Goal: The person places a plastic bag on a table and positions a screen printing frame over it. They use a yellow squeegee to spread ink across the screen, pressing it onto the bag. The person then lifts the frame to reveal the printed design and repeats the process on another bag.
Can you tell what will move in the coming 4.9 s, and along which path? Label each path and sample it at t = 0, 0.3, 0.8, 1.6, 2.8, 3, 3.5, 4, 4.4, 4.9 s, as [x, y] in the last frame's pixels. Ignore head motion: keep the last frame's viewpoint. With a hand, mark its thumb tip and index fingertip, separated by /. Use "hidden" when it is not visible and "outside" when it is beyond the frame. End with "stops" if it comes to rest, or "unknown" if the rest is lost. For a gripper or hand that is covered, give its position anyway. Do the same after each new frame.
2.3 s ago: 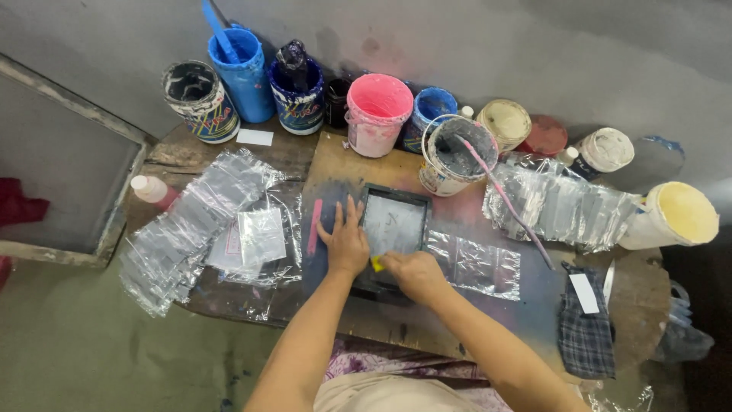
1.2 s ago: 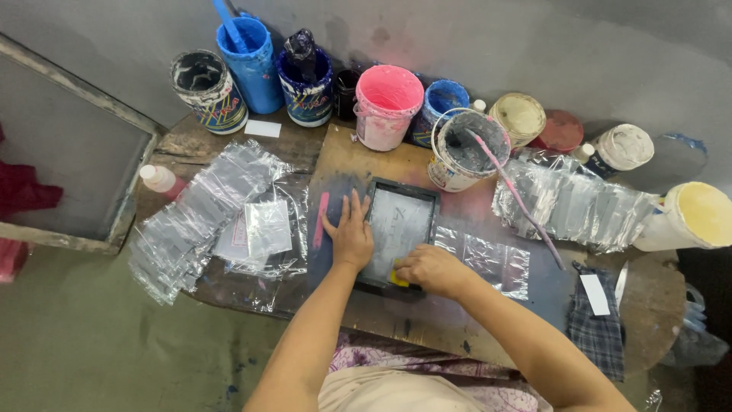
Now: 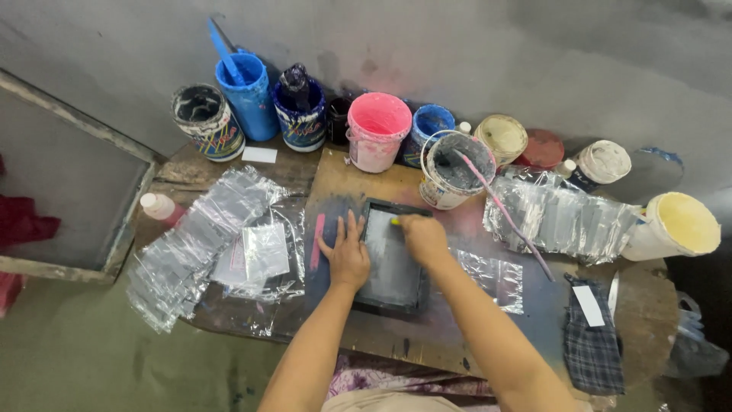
yellow squeegee: [396, 221] [385, 268] [395, 258] [391, 294] [390, 254] [399, 212] [381, 279] [409, 217] [386, 291] [394, 222]
right hand: [407, 225]/[400, 224] [395, 274]/[390, 273] [403, 264]/[401, 263] [404, 303]/[394, 296] [403, 264]/[399, 261] [407, 217]/[402, 210] [397, 289]/[383, 280] [422, 220]/[415, 220] [409, 304]/[391, 293] [406, 227]/[397, 224]

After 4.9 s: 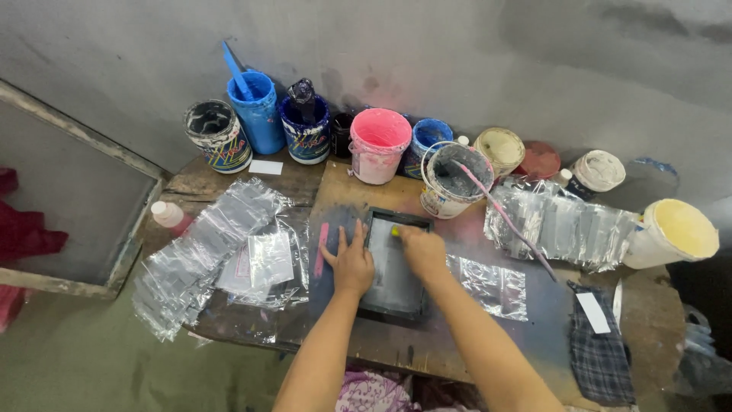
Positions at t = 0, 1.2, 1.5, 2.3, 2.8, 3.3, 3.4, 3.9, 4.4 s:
yellow squeegee: [397, 231] [383, 292] [383, 288] [396, 234] [387, 289] [387, 290] [387, 290] [402, 234] [386, 275]
left hand: [364, 251]/[358, 221] [368, 270]/[361, 249] [371, 267]/[364, 246] [371, 268]/[363, 246] [375, 267]/[363, 246] [382, 237]/[367, 220] [383, 231]/[368, 213] [372, 229]/[366, 211] [372, 230]/[369, 213]
right hand: [409, 236]/[400, 233] [398, 301]/[387, 295] [397, 293]/[389, 289] [407, 239]/[402, 238] [404, 296]/[394, 292] [401, 299]/[392, 294] [399, 300]/[390, 293] [410, 240]/[407, 236] [403, 282]/[390, 275]

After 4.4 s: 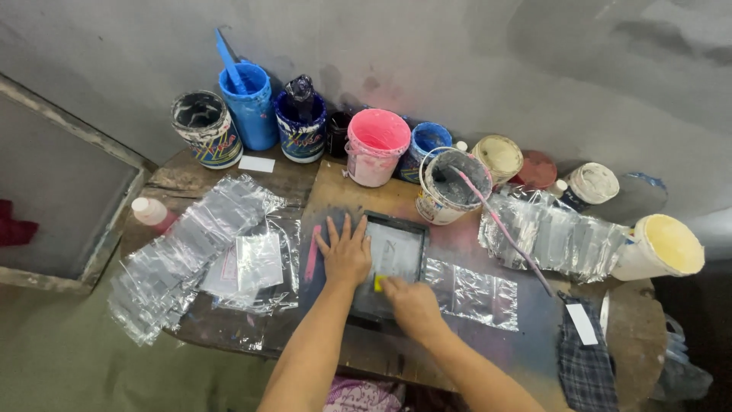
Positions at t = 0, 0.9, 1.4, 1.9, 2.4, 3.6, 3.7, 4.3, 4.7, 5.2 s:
yellow squeegee: [380, 283] [391, 272] [393, 293] [406, 240] [402, 266] [374, 300] [377, 289] [386, 308] stops
left hand: [368, 237]/[364, 218] [370, 239]/[366, 220] [370, 240]/[366, 220] [370, 240]/[367, 220] [370, 240]/[367, 221] [364, 243]/[354, 225] [362, 258]/[353, 242] [356, 292]/[349, 274] [361, 272]/[345, 257] [361, 275]/[353, 256]
right hand: [397, 291]/[384, 283] [405, 282]/[401, 279] [405, 302]/[396, 294] [419, 245]/[413, 245] [413, 274]/[413, 275] [391, 310]/[378, 303] [391, 301]/[382, 296] [389, 325]/[387, 309] [439, 301]/[443, 282] [434, 299]/[439, 277]

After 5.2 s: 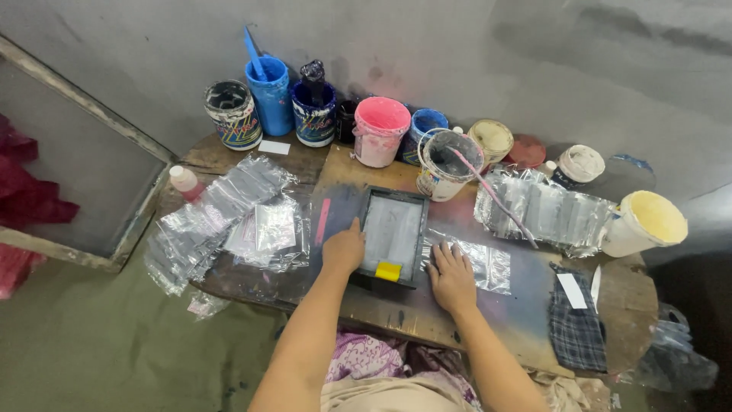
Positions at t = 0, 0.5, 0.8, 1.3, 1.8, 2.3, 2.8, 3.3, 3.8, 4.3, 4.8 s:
yellow squeegee: [388, 271] [388, 271] [388, 271] [351, 249] [416, 287] [422, 281] [433, 289] [469, 288] [470, 296] [453, 295] [417, 284]
small black screen printing frame: [391, 236] [394, 238] [393, 237] [347, 210] [417, 247] [422, 245] [430, 253] [460, 250] [462, 259] [446, 258] [410, 247]
strip of clear plastic bags: [444, 257] [444, 257] [444, 257] [444, 257] [444, 257] [444, 257] [444, 257] [415, 245] [417, 249] [406, 243] [448, 257]
left hand: [361, 235]/[355, 221] [363, 237]/[356, 224] [362, 235]/[356, 223] [319, 221]/[308, 206] [386, 248]/[381, 232] [394, 284]/[384, 257] [387, 291]/[394, 266] [433, 288]/[428, 257] [426, 281]/[421, 246] [403, 276]/[405, 257] [386, 287]/[375, 259]
right hand: [429, 264]/[434, 246] [430, 266]/[436, 248] [431, 267]/[436, 249] [432, 266]/[441, 246] [442, 293]/[445, 274] [434, 299]/[462, 265] [465, 292]/[470, 274] [499, 290]/[506, 281] [501, 295]/[506, 287] [486, 294]/[491, 285] [444, 289]/[447, 274]

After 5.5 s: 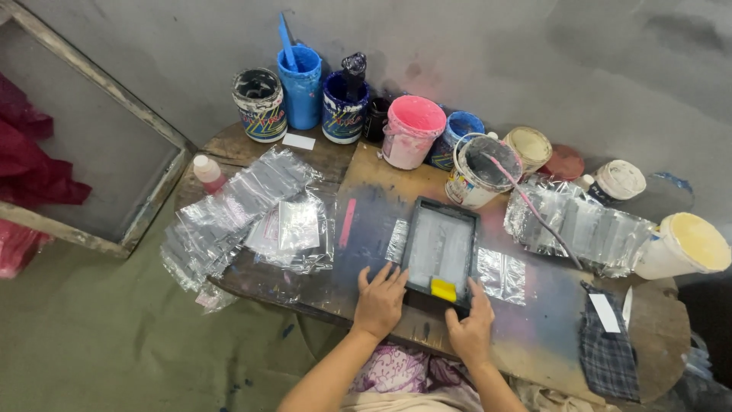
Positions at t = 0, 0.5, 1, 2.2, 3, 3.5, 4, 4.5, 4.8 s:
left hand: [402, 288]/[408, 273] [400, 287]/[403, 270] [403, 290]/[408, 274] [407, 291]/[408, 271] [408, 293]/[406, 276] [409, 294]/[407, 274] [407, 292]/[407, 275] [424, 271]/[416, 250] [433, 248]/[424, 227]
right hand: [452, 311]/[468, 279] [448, 307]/[465, 279] [451, 310]/[470, 280] [449, 308]/[466, 279] [447, 312]/[456, 286] [448, 311]/[458, 285] [446, 311]/[461, 285] [444, 311]/[456, 287] [441, 312]/[444, 297]

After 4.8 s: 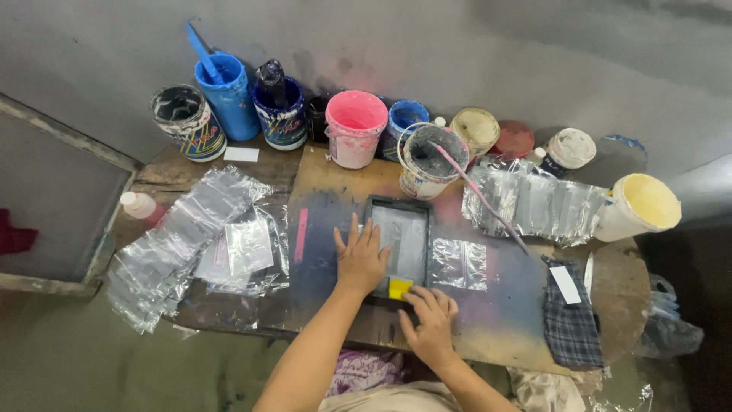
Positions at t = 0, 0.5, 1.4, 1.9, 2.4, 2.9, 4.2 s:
yellow squeegee: [400, 288] [399, 277] [401, 274] [397, 265] [402, 218] [394, 276] [396, 239]
left hand: [388, 248]/[377, 227] [383, 246]/[373, 218] [377, 243]/[370, 216] [374, 243]/[370, 216] stops
right hand: [402, 311]/[403, 296] [414, 283]/[406, 273] [417, 277]/[410, 277] [404, 265]/[406, 266] [410, 221]/[409, 217] [403, 285]/[397, 279] [409, 245]/[400, 243]

